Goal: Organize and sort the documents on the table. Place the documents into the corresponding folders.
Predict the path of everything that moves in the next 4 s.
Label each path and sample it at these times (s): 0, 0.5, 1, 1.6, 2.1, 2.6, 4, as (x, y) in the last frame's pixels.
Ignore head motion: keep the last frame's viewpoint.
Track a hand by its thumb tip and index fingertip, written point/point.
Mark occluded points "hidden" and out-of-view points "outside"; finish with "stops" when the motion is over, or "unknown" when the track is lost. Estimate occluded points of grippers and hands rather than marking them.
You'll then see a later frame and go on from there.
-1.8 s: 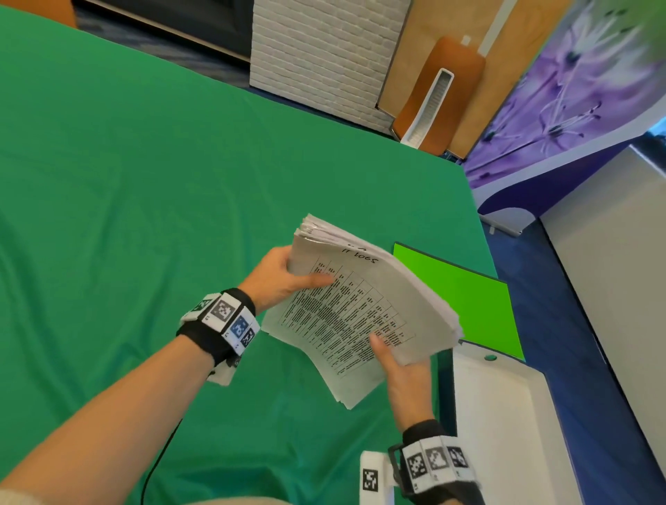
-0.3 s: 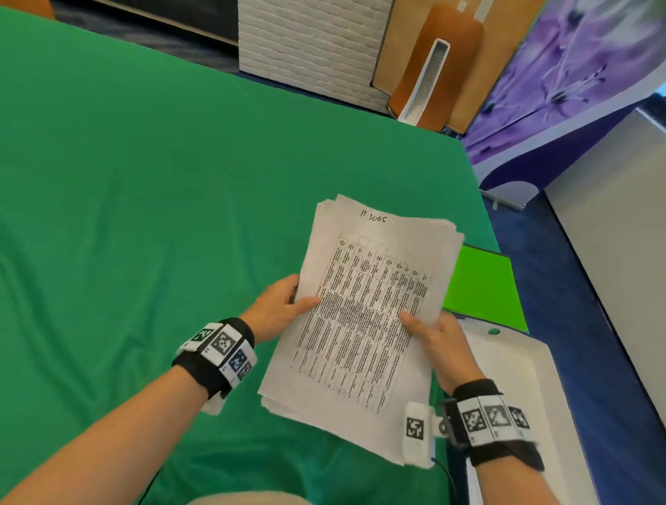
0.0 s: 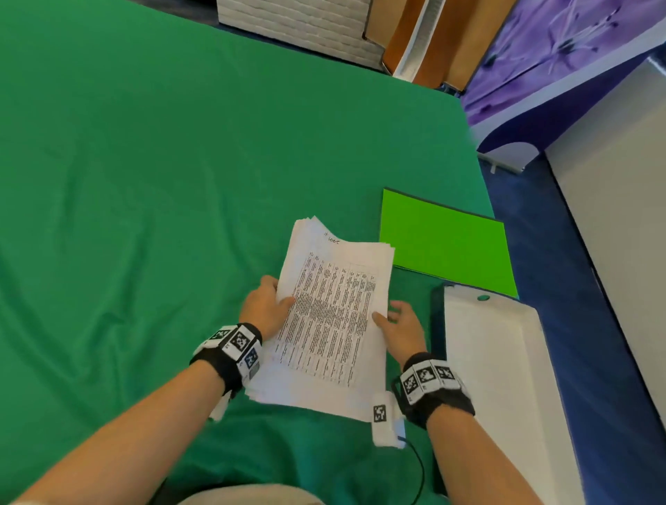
stack of printed documents: (328, 318) (323, 324) (315, 312) (322, 318) (321, 319) (323, 316) (332, 320)
left hand: (294, 298)/(281, 289) (278, 322)/(263, 332) (322, 317)/(313, 329) (288, 310)/(263, 310) (287, 293)/(283, 299) (298, 282)/(291, 300) (317, 290)/(308, 297)
right hand: (373, 315)/(386, 306) (365, 355)/(376, 347) (326, 284)/(332, 295) (356, 295)/(368, 268) (336, 296)/(339, 288) (307, 286)/(308, 289) (351, 302)/(353, 295)

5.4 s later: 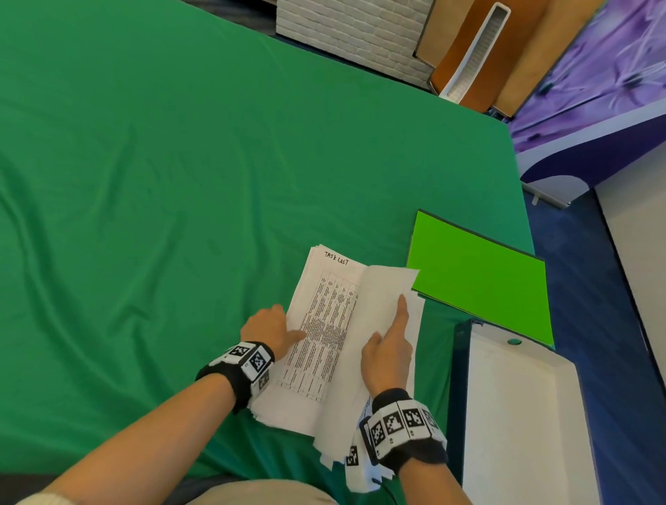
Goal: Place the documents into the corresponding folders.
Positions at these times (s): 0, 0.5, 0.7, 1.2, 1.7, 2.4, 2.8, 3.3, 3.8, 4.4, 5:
stack of printed documents: (343, 346) (342, 346) (346, 346) (343, 346) (344, 348) (344, 349) (344, 351) (346, 350) (346, 351) (347, 359) (350, 358)
HR admin forms: hidden hidden hidden hidden hidden hidden hidden hidden (322, 295) (318, 312) (323, 345)
left hand: (306, 330)/(282, 325) (324, 315)/(319, 327) (343, 318)/(339, 315) (309, 319)/(286, 313) (317, 318)/(313, 324) (303, 323)/(282, 322) (312, 336)/(287, 333) (300, 333)/(293, 330) (306, 329)/(315, 319) (350, 335)/(355, 333) (324, 291)/(317, 282)
right hand: (379, 333)/(400, 297) (369, 337)/(361, 328) (371, 336)/(359, 330) (367, 326)/(368, 352) (368, 325)/(368, 351) (373, 325)/(368, 349) (370, 324)/(367, 349) (377, 328)/(372, 353) (376, 326)/(369, 350) (367, 316)/(359, 339) (385, 330)/(378, 352)

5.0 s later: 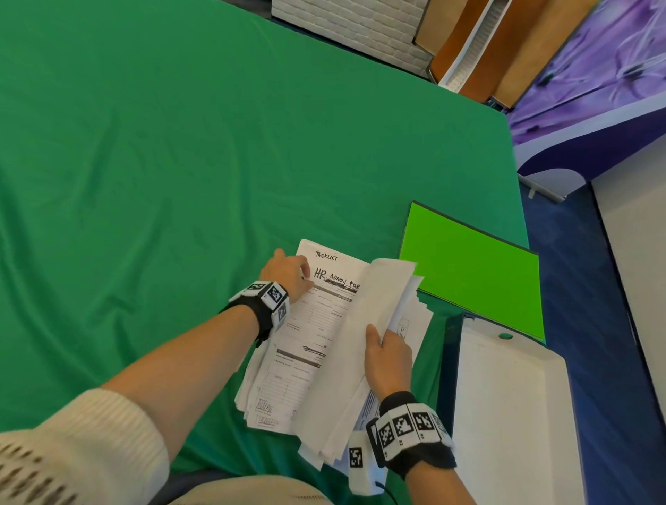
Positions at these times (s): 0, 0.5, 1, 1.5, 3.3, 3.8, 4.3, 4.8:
stack of printed documents: (338, 352) (337, 349) (335, 358) (339, 355) (312, 418) (312, 418) (323, 366) (309, 359)
HR admin forms: (312, 338) (309, 345) (307, 358) (308, 348) (348, 319) (343, 314) (416, 325) (355, 354)
left hand: (313, 284)/(307, 274) (319, 332)/(313, 332) (327, 334)/(312, 331) (304, 293)/(303, 271) (312, 316)/(319, 307) (314, 279)/(326, 294) (321, 321)/(296, 327) (305, 315)/(290, 323)
right hand: (374, 324)/(368, 346) (372, 325)/(366, 346) (374, 328)/(370, 344) (369, 329)/(364, 346) (412, 316)/(376, 322) (376, 328)/(374, 322) (429, 350)/(430, 342) (396, 365)/(390, 369)

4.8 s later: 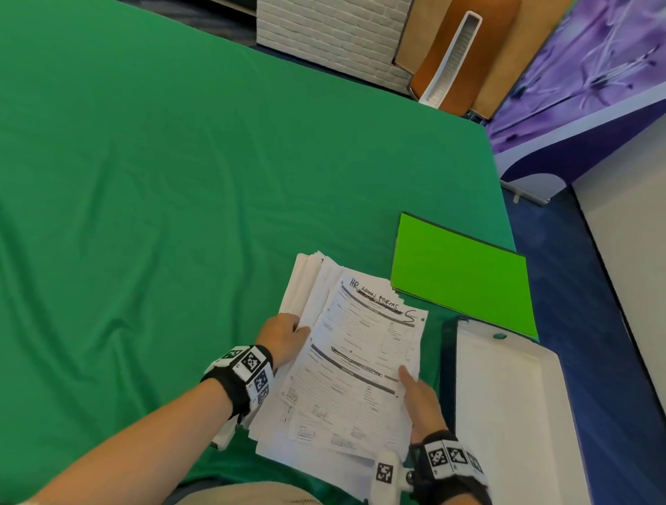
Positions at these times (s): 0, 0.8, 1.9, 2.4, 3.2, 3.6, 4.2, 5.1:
stack of printed documents: (312, 370) (317, 372) (342, 367) (334, 362) (340, 365) (337, 363) (332, 357) (330, 357)
HR admin forms: (356, 362) (356, 369) (404, 348) (408, 350) (409, 350) (415, 348) (406, 348) (404, 336)
left hand: (306, 327)/(292, 335) (319, 331)/(301, 342) (342, 330)/(343, 316) (303, 334)/(278, 321) (344, 308)/(328, 336) (318, 318)/(303, 327) (332, 348)/(351, 337) (309, 298)/(296, 312)
right hand: (397, 371)/(391, 375) (396, 378)/(424, 361) (345, 329)/(341, 336) (354, 339)/(356, 341) (368, 322)/(357, 360) (371, 317)/(361, 350) (340, 310)/(343, 334) (353, 324)/(355, 331)

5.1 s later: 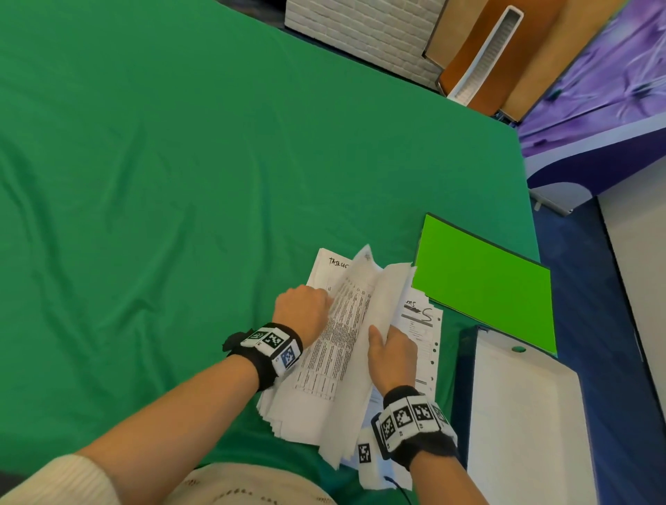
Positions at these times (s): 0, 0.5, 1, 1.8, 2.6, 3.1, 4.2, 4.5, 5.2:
HR admin forms: (425, 342) (428, 347) (433, 348) (436, 352) stops
left hand: (331, 295)/(317, 308) (357, 303)/(347, 320) (313, 318)/(311, 313) (377, 333)/(375, 344) (305, 302)/(307, 302) (315, 308)/(315, 311) (315, 313)/(310, 309) (315, 297)/(317, 298) (368, 323)/(375, 323)
right hand: (374, 325)/(374, 332) (376, 331)/(374, 332) (386, 333)/(386, 333) (385, 320)/(378, 330) (398, 336)/(404, 334) (398, 336)/(403, 333) (392, 337)/(394, 337) (396, 335)/(400, 336) (386, 327)/(386, 333)

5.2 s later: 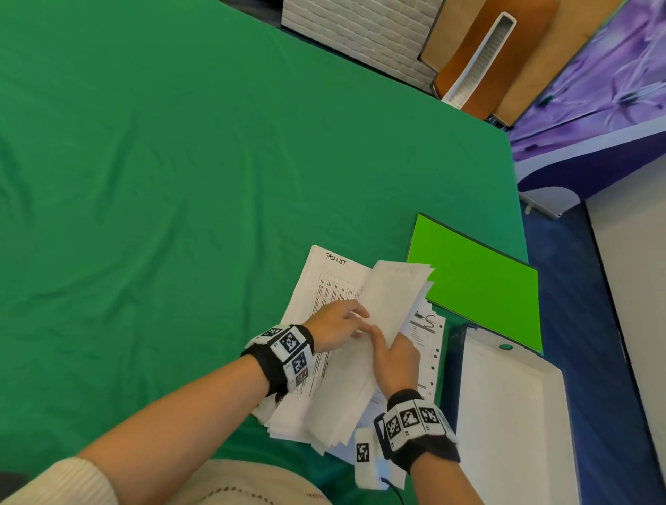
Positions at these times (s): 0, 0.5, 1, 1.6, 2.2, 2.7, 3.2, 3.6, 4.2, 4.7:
stack of printed documents: (347, 356) (346, 354) (348, 355) (347, 355) (348, 353) (347, 354) (347, 359) (345, 359) (326, 365) (329, 361)
double-sided printed form: hidden hidden hidden hidden hidden (358, 276) (330, 329) (369, 323) (459, 306) (419, 343)
left hand: (358, 318)/(366, 319) (311, 313)/(297, 318) (331, 307)/(337, 306) (325, 300)/(322, 284) (365, 292)/(370, 309) (362, 297)/(353, 315) (327, 295)/(340, 269) (359, 281)/(356, 286) (342, 290)/(324, 295) (325, 317)/(320, 310)
right hand: (376, 323)/(377, 329) (387, 330)/(388, 334) (388, 330)/(392, 335) (388, 331)/(387, 339) (369, 314)/(364, 335) (357, 316)/(359, 331) (382, 341)/(387, 306) (369, 326)/(370, 335) (537, 325)/(508, 327) (383, 346)/(389, 339)

